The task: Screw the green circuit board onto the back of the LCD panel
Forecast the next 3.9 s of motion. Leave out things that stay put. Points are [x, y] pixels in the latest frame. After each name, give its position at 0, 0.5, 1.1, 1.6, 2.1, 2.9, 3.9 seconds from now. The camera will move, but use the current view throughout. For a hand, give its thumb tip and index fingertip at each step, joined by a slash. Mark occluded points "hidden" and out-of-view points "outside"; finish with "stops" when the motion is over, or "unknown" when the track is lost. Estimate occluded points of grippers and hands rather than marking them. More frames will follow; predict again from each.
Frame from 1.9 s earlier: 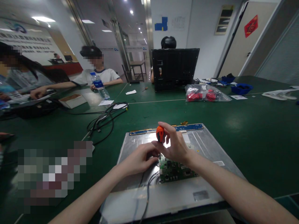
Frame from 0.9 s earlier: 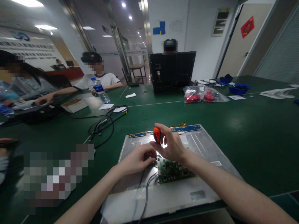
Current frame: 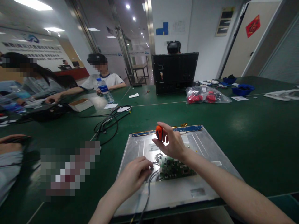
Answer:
orange and black screwdriver: [159, 135] [160, 134] [166, 134] [162, 140] [163, 142] [159, 152] [160, 155]
left hand: [148, 169]/[152, 173] [145, 171]/[147, 178] [156, 174]/[159, 176] [158, 179]/[163, 181] [158, 179]/[165, 182] [158, 179]/[160, 174] [158, 179]/[160, 177]
right hand: [154, 140]/[157, 123] [155, 140]/[158, 123] [160, 139]/[164, 123] [156, 146]/[160, 128] [156, 149]/[160, 130] [156, 159]/[155, 143] [149, 165]/[153, 145]

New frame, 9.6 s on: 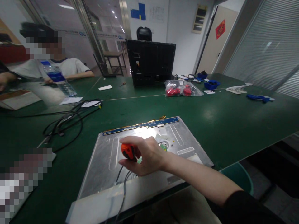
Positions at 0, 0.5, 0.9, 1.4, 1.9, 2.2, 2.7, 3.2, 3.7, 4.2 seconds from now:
right hand: [119, 165]/[120, 142] [121, 163]/[121, 143] [120, 164]/[121, 144] [128, 165]/[121, 146] [125, 163]/[119, 145] [124, 167]/[117, 148] [125, 165]/[119, 148] [131, 163]/[122, 146] [129, 166]/[120, 148] [124, 166]/[120, 150]

